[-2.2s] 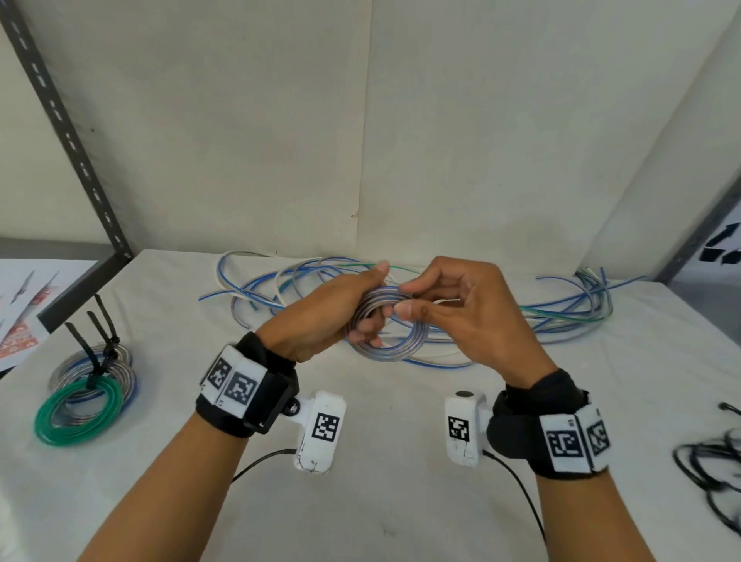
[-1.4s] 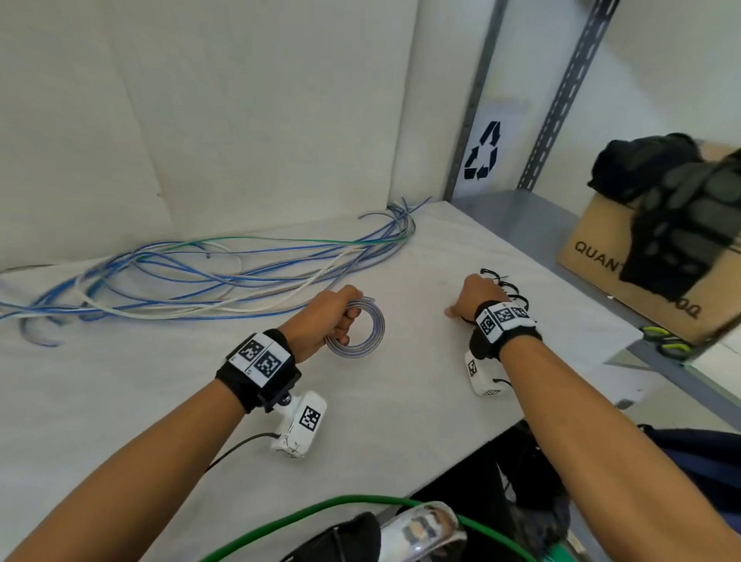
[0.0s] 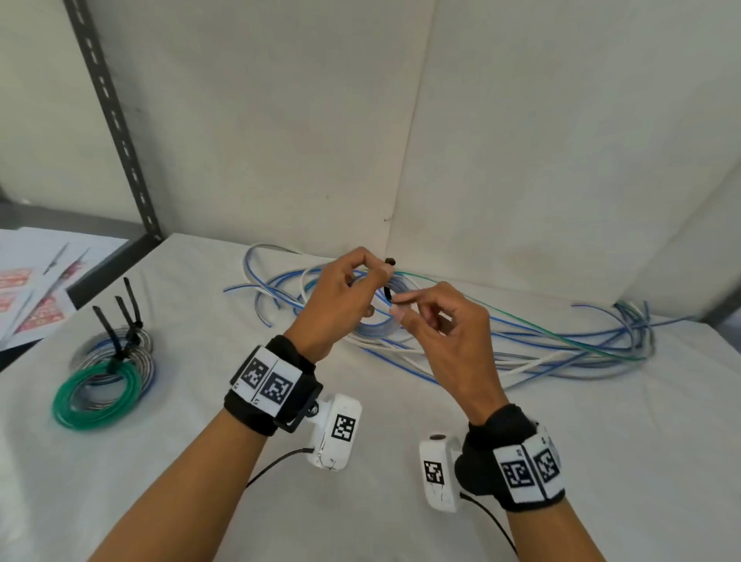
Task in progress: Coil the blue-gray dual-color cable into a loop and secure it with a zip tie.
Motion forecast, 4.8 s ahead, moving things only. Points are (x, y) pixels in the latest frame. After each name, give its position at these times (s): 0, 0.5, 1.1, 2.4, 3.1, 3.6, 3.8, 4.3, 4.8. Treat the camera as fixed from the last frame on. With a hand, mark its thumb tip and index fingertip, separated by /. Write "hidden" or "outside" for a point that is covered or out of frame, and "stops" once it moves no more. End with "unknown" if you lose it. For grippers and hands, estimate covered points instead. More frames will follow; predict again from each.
blue-gray dual-color cable: (380, 308) (390, 290) (418, 286) (478, 383) (496, 385) (488, 380) (431, 353) (172, 420) (81, 405)
black zip tie: (388, 284) (416, 279) (434, 281) (476, 321) (501, 318) (493, 313) (431, 290) (278, 312) (183, 297)
left hand: (387, 269)/(386, 285) (402, 259)/(406, 264) (419, 264)/(424, 266) (464, 319)/(445, 347) (478, 333)/(471, 350) (473, 328)/(462, 351) (424, 290)/(425, 315) (287, 288)/(293, 321) (208, 335)/(224, 330)
right hand: (398, 306)/(400, 306) (428, 286)/(418, 314) (444, 279)/(435, 308) (493, 275)/(482, 279) (522, 271)/(511, 276) (509, 272)/(497, 273) (455, 280)/(442, 281) (304, 302)/(312, 317) (241, 283)/(265, 268)

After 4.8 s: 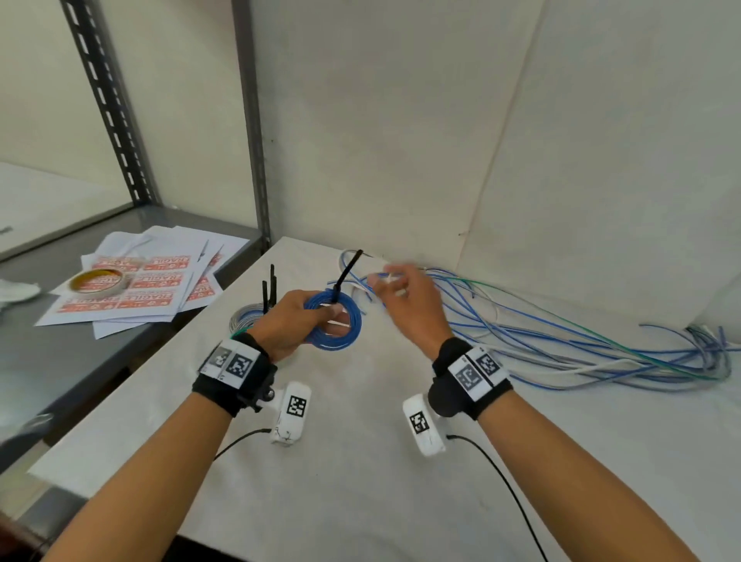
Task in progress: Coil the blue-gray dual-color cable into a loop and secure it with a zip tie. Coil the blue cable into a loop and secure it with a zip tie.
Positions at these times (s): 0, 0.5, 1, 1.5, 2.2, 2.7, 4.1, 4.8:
blue-gray dual-color cable: (332, 320) (303, 348) (322, 358) stops
black zip tie: (345, 275) (315, 306) (323, 316) stops
blue cable: hidden hidden hidden (444, 320) (503, 265) (550, 279) (525, 259) (512, 266)
left hand: (340, 309)/(350, 307) (297, 334)/(289, 322) (345, 333)/(347, 336) (447, 291)/(441, 311) (455, 217)/(464, 221) (524, 266)/(532, 272) (492, 234)/(498, 258) (489, 276)/(492, 268)
right hand: (372, 271)/(385, 262) (319, 347)/(332, 339) (356, 332)/(367, 327) (445, 327)/(446, 326) (607, 273)/(596, 272) (563, 251)/(570, 248) (553, 271)/(542, 276) (525, 285)/(524, 280)

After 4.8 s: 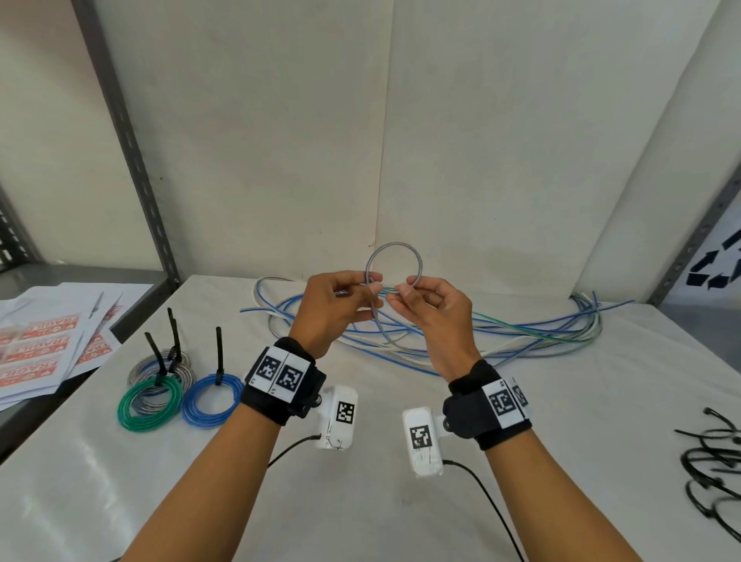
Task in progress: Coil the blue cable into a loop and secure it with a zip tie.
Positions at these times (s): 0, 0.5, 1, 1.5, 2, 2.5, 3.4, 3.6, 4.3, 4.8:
blue cable: (394, 271) (374, 266) (373, 282) (391, 321) (395, 326) (367, 284) (361, 284) (361, 288) (366, 293) (371, 295)
left hand: (374, 283)/(378, 276) (359, 270)/(368, 275) (361, 282)/(368, 291) (390, 305)/(385, 291) (395, 305)/(379, 326) (345, 252)/(350, 281) (332, 247)/(336, 279) (331, 253)/(338, 281) (346, 255)/(341, 285) (341, 265)/(346, 290)
right hand: (406, 287)/(407, 282) (372, 320)/(392, 278) (400, 305)/(387, 290) (405, 328)/(396, 324) (406, 319)/(395, 323) (388, 282)/(379, 286) (390, 280)/(384, 279) (387, 278)/(377, 283) (400, 275)/(395, 280) (398, 279)/(388, 281)

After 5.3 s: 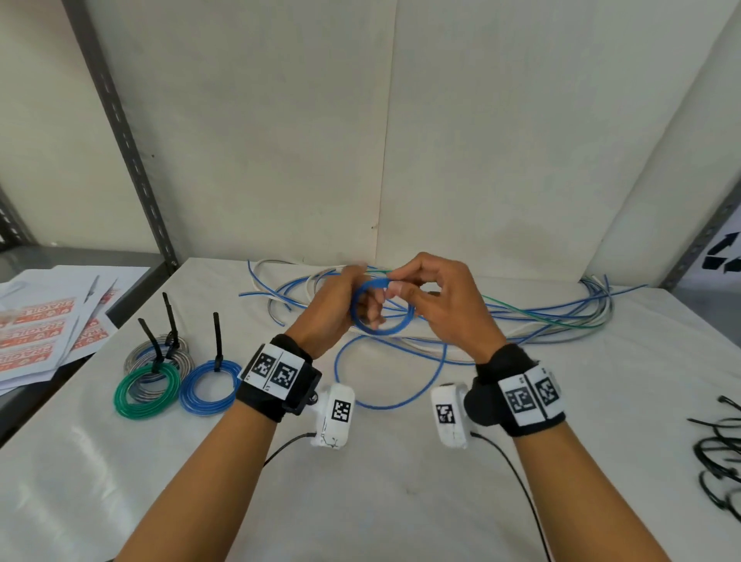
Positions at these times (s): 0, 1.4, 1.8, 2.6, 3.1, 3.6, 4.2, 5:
blue cable: (383, 306) (388, 302) (378, 284) (363, 265) (374, 273) (383, 288) (392, 289) (389, 290)
left hand: (363, 267)/(378, 303) (375, 263)/(370, 291) (353, 257)/(358, 278) (332, 248)/(337, 268) (346, 269)/(350, 280) (366, 247)/(356, 276) (383, 258)/(391, 281) (383, 275)/(382, 278)
right hand: (393, 283)/(395, 282) (405, 278)/(397, 270) (403, 277)/(402, 260) (398, 273)/(395, 264) (393, 282)/(397, 266) (412, 268)/(401, 259) (410, 272)/(408, 264) (417, 268)/(417, 263)

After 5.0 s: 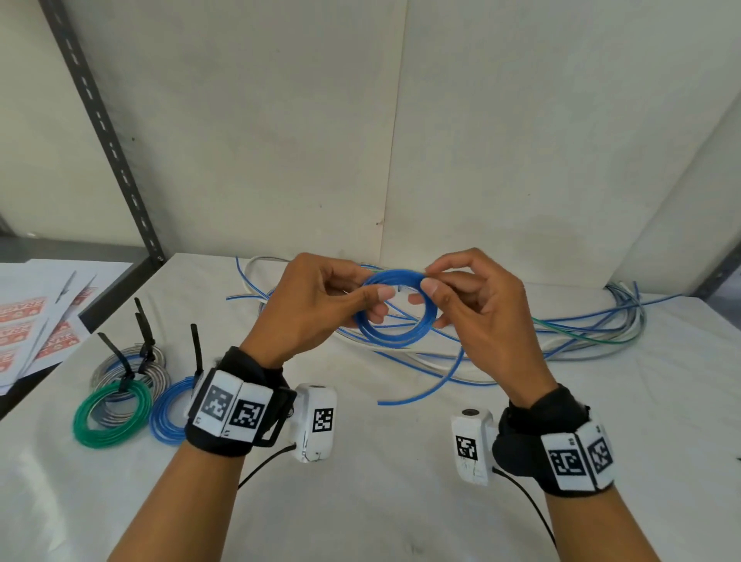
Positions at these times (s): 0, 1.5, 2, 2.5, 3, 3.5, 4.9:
blue cable: (396, 308) (391, 302) (394, 325) (384, 307) (395, 300) (388, 295) (397, 327)
left hand: (389, 289)/(387, 292) (381, 284)/(385, 285) (380, 281)/(385, 310) (379, 253)/(360, 293) (371, 257)/(380, 298) (365, 243)/(360, 286) (391, 271)/(388, 312)
right hand: (430, 281)/(430, 275) (447, 274)/(441, 265) (423, 299)/(413, 283) (427, 286)/(418, 276) (435, 282)/(422, 261) (433, 280)/(431, 274) (424, 296)/(424, 292)

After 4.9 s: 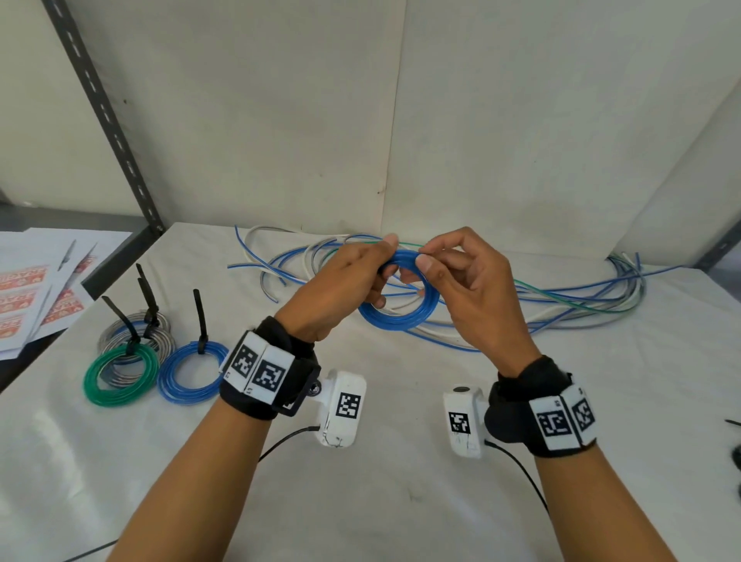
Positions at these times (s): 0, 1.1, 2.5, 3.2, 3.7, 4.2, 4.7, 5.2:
blue cable: (398, 291) (442, 344) (403, 309) (392, 294) (385, 283) (391, 277) (391, 273) (391, 268)
white zip tie: hidden hidden (400, 251) (406, 254) (399, 258) (408, 251) (411, 239) (415, 238)
left hand: (393, 235)/(390, 276) (452, 303)/(438, 328) (394, 267)/(397, 289) (391, 248)/(403, 256) (388, 237)/(400, 242) (395, 239)/(404, 245) (397, 228)/(406, 233) (402, 229)/(409, 236)
right hand: (426, 260)/(426, 256) (510, 294)/(510, 300) (407, 289)/(406, 283) (408, 262)/(398, 280) (407, 260)/(401, 290) (424, 251)/(420, 281) (426, 249)/(422, 282) (433, 246)/(427, 277)

